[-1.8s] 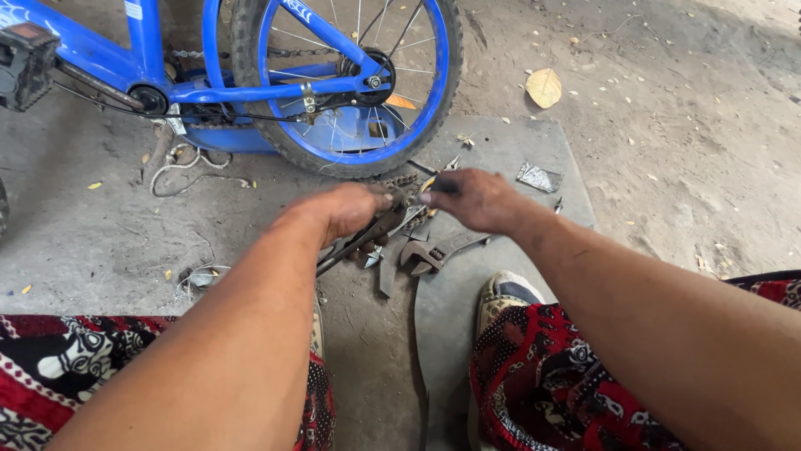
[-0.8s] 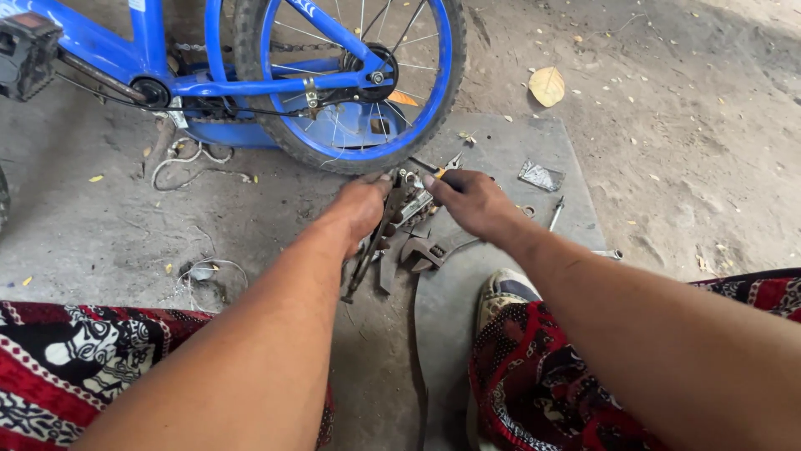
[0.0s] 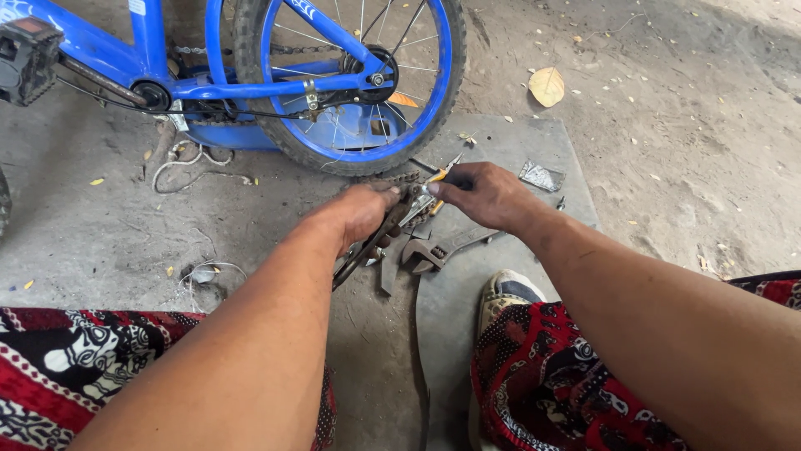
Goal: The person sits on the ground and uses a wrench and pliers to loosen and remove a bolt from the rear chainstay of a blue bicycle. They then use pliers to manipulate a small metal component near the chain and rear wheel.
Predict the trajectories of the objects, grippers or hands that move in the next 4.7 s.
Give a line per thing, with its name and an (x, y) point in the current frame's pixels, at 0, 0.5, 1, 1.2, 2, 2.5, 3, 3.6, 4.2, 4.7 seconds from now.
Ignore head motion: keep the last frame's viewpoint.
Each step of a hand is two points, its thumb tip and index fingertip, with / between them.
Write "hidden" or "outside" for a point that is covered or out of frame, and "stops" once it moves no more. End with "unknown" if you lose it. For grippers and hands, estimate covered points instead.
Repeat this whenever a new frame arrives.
metal locking pliers: (376, 234) (372, 233) (403, 211) (381, 240) (420, 253) (440, 257) (431, 255) (444, 254) stops
small silver ring wrench: (441, 192) (438, 189) (420, 182) (430, 174) (464, 245) stops
left hand: (399, 192)/(401, 210) (397, 186)/(409, 191) (403, 165)/(401, 158) (382, 172)/(380, 167) (407, 220)/(414, 227) (443, 277)/(437, 290) (419, 255)/(425, 279) (406, 233)/(395, 236) (423, 228)/(413, 223) (410, 226)/(409, 226)
right hand: (432, 190)/(445, 190) (429, 185)/(442, 195) (420, 165)/(406, 197) (428, 171)/(413, 201) (428, 245)/(421, 277) (455, 260)/(439, 277) (434, 256)/(438, 282) (451, 257)/(456, 276) (437, 269)/(444, 285) (434, 266)/(448, 280)

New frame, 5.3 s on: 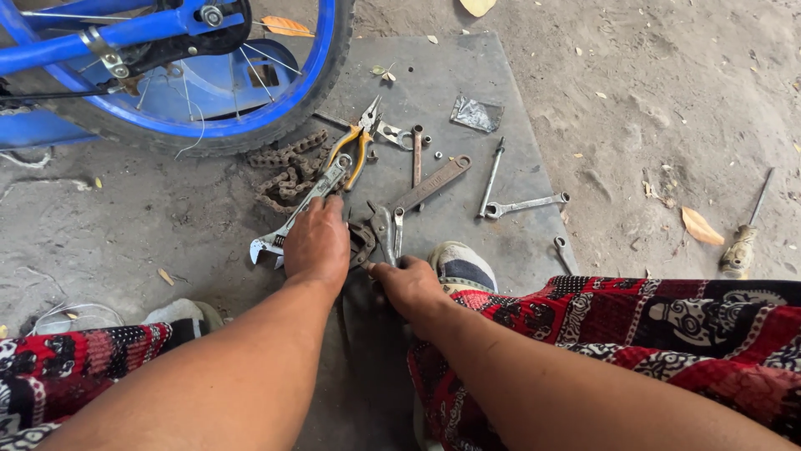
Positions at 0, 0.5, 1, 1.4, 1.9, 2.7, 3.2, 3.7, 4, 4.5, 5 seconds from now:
metal locking pliers: (384, 243) (382, 241) (374, 226) (367, 227) (335, 273) (317, 278) (318, 272) stops
small metal bolt fitting: hidden hidden hidden hidden (317, 198) (289, 195) (289, 191) (286, 196) (283, 197) (285, 194) (291, 188)
left hand: (338, 222)/(336, 207) (347, 223)/(338, 202) (329, 193)/(331, 201) (347, 189)/(355, 196) (294, 183)/(300, 187) (278, 197)/(278, 198) (284, 198)/(281, 196) (280, 200)/(279, 201) (270, 197)/(273, 197) (277, 196)/(277, 202) (282, 196)/(280, 202)
right hand: (372, 266)/(382, 273) (374, 268)/(379, 273) (368, 244)/(367, 244) (353, 229)/(369, 257) (333, 255)/(329, 283) (321, 258)/(308, 281) stops

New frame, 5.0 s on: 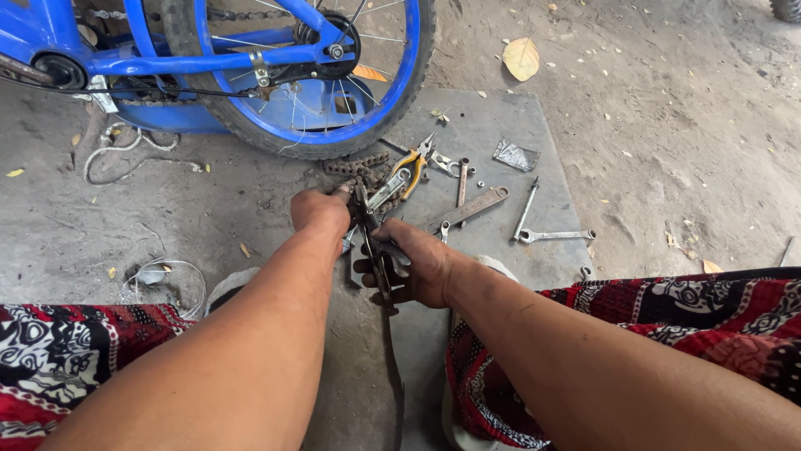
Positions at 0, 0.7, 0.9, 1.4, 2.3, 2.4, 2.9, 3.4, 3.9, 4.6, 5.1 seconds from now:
metal locking pliers: (374, 244) (376, 244) (377, 244) (376, 242) (377, 240) (377, 240) (377, 242) (378, 246) (370, 251) (350, 244) (346, 243)
small silver ring wrench: (444, 237) (444, 237) (444, 237) (444, 237) (444, 237) (444, 237) (444, 237) (444, 237) (438, 262) (417, 199) (417, 194)
small metal bolt fitting: (354, 184) (354, 185) (354, 185) (353, 185) (355, 184) (356, 184) (358, 187) hidden hidden hidden (380, 184)
left hand: (347, 189)/(343, 195) (349, 190)/(343, 201) (348, 189)/(344, 200) (347, 187)/(342, 199) (349, 186)/(344, 197) (349, 186)/(345, 196) (346, 189)/(350, 201) (371, 195)/(375, 219) (387, 215)/(394, 237) (353, 182)/(357, 198) (358, 182)/(365, 192)
right hand: (376, 232)/(367, 250) (376, 232)/(370, 248) (376, 233)/(370, 249) (372, 236)/(366, 252) (370, 242)/(364, 254) (371, 242)/(365, 255) (372, 244)/(366, 256) (389, 216)/(366, 248) (441, 256)/(444, 268) (416, 198)/(412, 196) (413, 191)/(423, 203)

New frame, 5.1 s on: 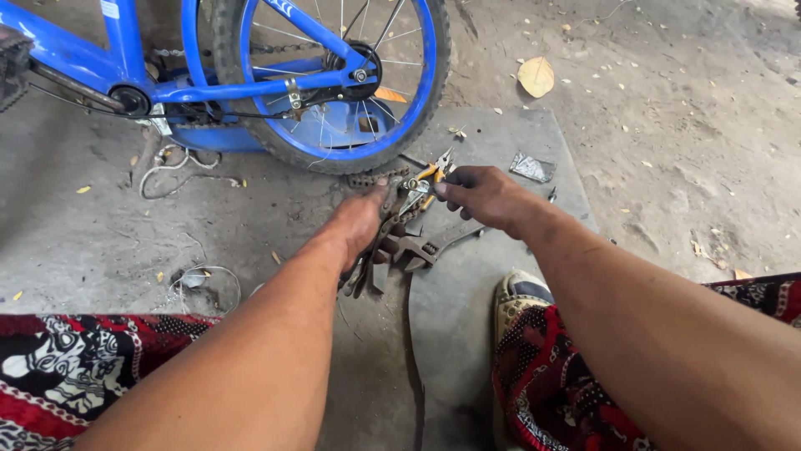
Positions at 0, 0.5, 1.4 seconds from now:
metal locking pliers: (374, 238) (374, 241) (396, 232)
small silver ring wrench: (438, 189) (441, 196) (416, 192)
left hand: (385, 181)/(391, 192) (393, 185)/(393, 197) (393, 168)/(394, 169)
right hand: (435, 187)/(444, 200) (437, 194)/(452, 200) (418, 185)/(405, 212)

